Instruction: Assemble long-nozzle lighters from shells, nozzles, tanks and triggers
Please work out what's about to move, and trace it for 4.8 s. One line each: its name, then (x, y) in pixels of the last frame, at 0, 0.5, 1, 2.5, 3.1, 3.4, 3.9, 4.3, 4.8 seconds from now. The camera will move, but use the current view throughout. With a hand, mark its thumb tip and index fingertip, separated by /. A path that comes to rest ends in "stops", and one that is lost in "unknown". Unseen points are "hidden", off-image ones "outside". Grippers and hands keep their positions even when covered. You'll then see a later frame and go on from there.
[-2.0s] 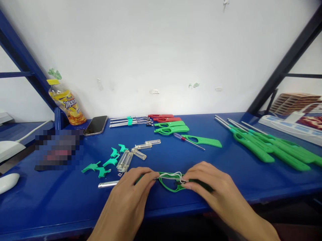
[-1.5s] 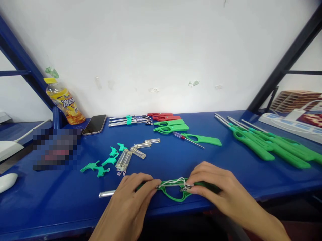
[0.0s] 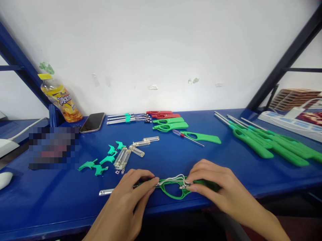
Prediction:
metal nozzle with teal collar and wires: (137, 187) (139, 186) (140, 185) (143, 184) (142, 182) (154, 181) (140, 182) (140, 182) (140, 179)
teal plastic trigger: (100, 170) (100, 170) (100, 170) (99, 170) (141, 177) (165, 180) (176, 184) stops
left hand: (148, 186)/(162, 180) (142, 186)/(162, 179) (144, 184)/(161, 181) (90, 170)/(98, 160) unknown
right hand: (188, 187)/(186, 188) (187, 186)/(185, 188) (188, 187)/(185, 189) (188, 187)/(191, 194) (187, 187)/(188, 191) (187, 188)/(188, 191) (186, 188)/(189, 191) (187, 189)/(189, 192) (188, 186)/(188, 189)

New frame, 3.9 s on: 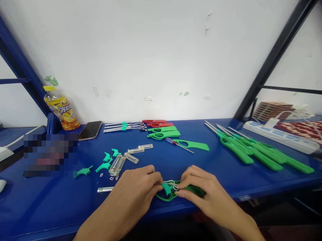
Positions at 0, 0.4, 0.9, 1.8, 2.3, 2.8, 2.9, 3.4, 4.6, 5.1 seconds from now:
left hand: (158, 184)/(160, 190) (157, 181)/(160, 190) (154, 178)/(162, 186) (153, 180)/(163, 187) (152, 181)/(165, 186) (160, 186)/(165, 192) (164, 189)/(166, 191) (162, 190)/(165, 192) (153, 184)/(163, 188) (150, 183)/(160, 189)
right hand: (176, 192)/(178, 195) (176, 192)/(179, 196) (177, 190)/(177, 193) (178, 191)/(179, 193) (178, 190)/(181, 193) (178, 191)/(181, 194) (178, 192)/(181, 193) (180, 192)/(182, 197) (182, 184)/(177, 186) (180, 182)/(178, 186)

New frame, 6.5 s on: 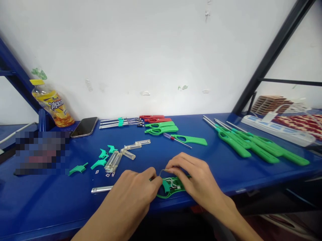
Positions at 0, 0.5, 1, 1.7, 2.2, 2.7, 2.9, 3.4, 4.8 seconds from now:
green lighter shell half: (174, 187) (174, 188) (173, 188) (174, 188) (174, 188) (167, 194) stops
clear fuel tank: (128, 154) (128, 154) (128, 154) (128, 154) (128, 154) (128, 154) (128, 154) (128, 154) (143, 142)
left hand: (142, 184)/(152, 190) (147, 178)/(153, 184) (151, 179)/(155, 186) (149, 179)/(156, 188) (151, 180)/(156, 187) (105, 154)/(113, 148) (86, 154)/(93, 153) (76, 167)/(85, 161) (96, 164)/(97, 173)
right hand: (169, 167)/(167, 172) (166, 168)/(165, 172) (167, 173)/(168, 177) (168, 173)/(167, 177) (172, 167)/(172, 172) (164, 149)/(164, 153) (146, 143)/(148, 146) (128, 157)/(131, 156) (142, 150)/(139, 145)

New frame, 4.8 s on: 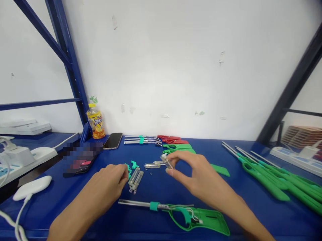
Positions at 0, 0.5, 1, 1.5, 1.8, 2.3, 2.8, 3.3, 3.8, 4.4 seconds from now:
green lighter shell half: (197, 218) (197, 218) (197, 218) (197, 218) (197, 218) (197, 218) (197, 218) (197, 218) (200, 215) (194, 211)
metal nozzle with teal collar and wires: (153, 206) (153, 206) (153, 206) (153, 206) (153, 206) (153, 206) (153, 206) (153, 206) (150, 204) (147, 201)
teal plastic trigger: (186, 215) (186, 215) (186, 215) (186, 215) (186, 215) (186, 215) (186, 215) (186, 215) (187, 214) (183, 209)
clear fuel tank: (167, 161) (165, 173) (164, 175) (165, 173) (166, 172) (166, 172) (167, 173) (168, 172) (192, 161) (192, 163)
small metal valve lever: hidden (156, 166) (159, 168) (159, 170) (159, 172) (160, 172) (162, 174) (164, 172) (186, 158) (186, 161)
left hand: (124, 176)/(123, 185) (158, 162)/(155, 168) (163, 163)/(160, 169) (160, 168)/(157, 171) (161, 170)/(157, 175) (163, 170)/(158, 178) (160, 170)/(161, 179) (165, 170)/(164, 179) (178, 202)/(187, 196) (168, 199)/(179, 199)
right hand: (168, 169)/(166, 165) (163, 178)/(165, 180) (159, 179)/(165, 179) (162, 174)/(166, 174) (164, 173)/(165, 173) (165, 173)/(166, 174) (167, 173)/(167, 176) (169, 169)/(169, 175) (191, 165)/(186, 160) (192, 168)/(187, 164)

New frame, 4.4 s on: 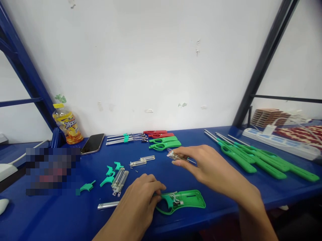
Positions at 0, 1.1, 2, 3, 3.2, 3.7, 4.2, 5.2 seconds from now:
clear fuel tank: (175, 155) (179, 175) (179, 176) (179, 179) stops
small metal valve lever: (169, 155) (172, 178) (172, 179) (172, 182) stops
left hand: (154, 195)/(166, 192) (159, 188)/(165, 194) (163, 181)/(169, 186) (164, 181)/(170, 188) (164, 181)/(171, 188) (165, 181)/(171, 188) (163, 179)/(170, 186) (162, 179)/(168, 188)
right hand: (174, 161)/(170, 158) (176, 177)/(173, 178) (178, 178)/(175, 180) (178, 181)/(175, 184) (179, 183)/(175, 185) (178, 184)/(173, 184) (177, 184)/(173, 184) (179, 186)/(178, 187)

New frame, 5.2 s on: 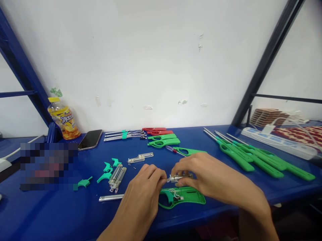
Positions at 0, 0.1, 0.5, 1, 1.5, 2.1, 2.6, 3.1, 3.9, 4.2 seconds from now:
green lighter shell half: (180, 197) (180, 197) (180, 197) (179, 197) (179, 197) (176, 196) (167, 195) stops
metal nozzle with teal collar and wires: (136, 195) (136, 195) (136, 195) (135, 195) (136, 195) (132, 191) (123, 191) (122, 192) stops
teal plastic trigger: (170, 196) (170, 196) (170, 196) (169, 196) (169, 195) (166, 195) (157, 196) (156, 197) hidden hidden
clear fuel tank: (177, 178) (177, 178) (180, 179) (184, 187) (184, 187) (182, 189) (173, 190) (173, 192) (174, 193) (176, 192)
left hand: (160, 176)/(166, 185) (160, 176)/(166, 184) (156, 177)/(166, 180) (158, 187)/(166, 186) (155, 189)/(164, 197) (148, 190)/(160, 195) (135, 195)/(152, 194) (140, 197)/(157, 193) (152, 202)/(162, 205) (149, 203)/(162, 202)
right hand: (177, 183)/(176, 185) (177, 183)/(177, 185) (179, 184)/(178, 185) (187, 192)/(184, 191) (189, 187)/(183, 194) (185, 188)/(179, 190) (181, 189)/(176, 197) (187, 190)/(174, 195) (179, 192)/(172, 197) (190, 150)/(184, 144)

